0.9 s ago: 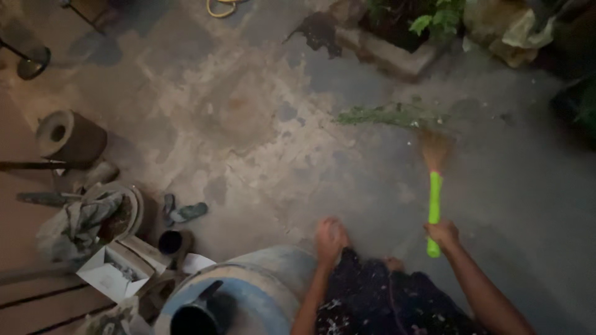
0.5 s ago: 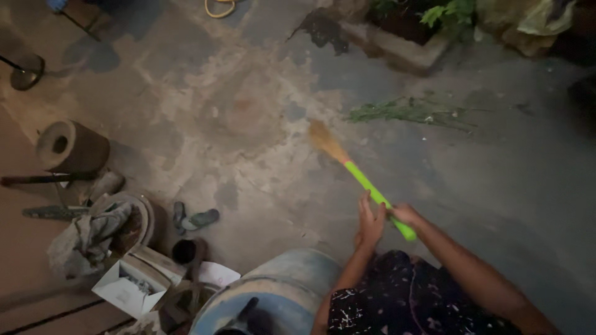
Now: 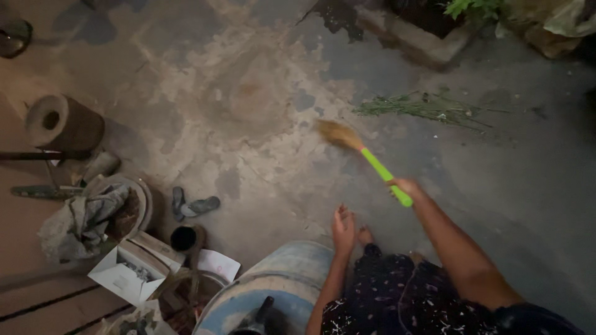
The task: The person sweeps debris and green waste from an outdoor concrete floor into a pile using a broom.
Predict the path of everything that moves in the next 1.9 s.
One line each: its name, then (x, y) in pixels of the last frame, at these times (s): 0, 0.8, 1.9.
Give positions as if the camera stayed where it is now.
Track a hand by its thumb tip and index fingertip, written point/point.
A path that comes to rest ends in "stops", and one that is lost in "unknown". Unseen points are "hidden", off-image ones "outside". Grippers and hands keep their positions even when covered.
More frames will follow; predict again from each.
broom with green handle: (371, 158) (419, 156) (467, 137)
bunch of green plant stems: (417, 108) (417, 108) (453, 105)
left hand: (352, 212)/(343, 202) (375, 197)/(369, 186) (394, 183)/(392, 172)
right hand: (385, 181)/(385, 187) (399, 204)/(404, 203) (446, 164)/(452, 170)

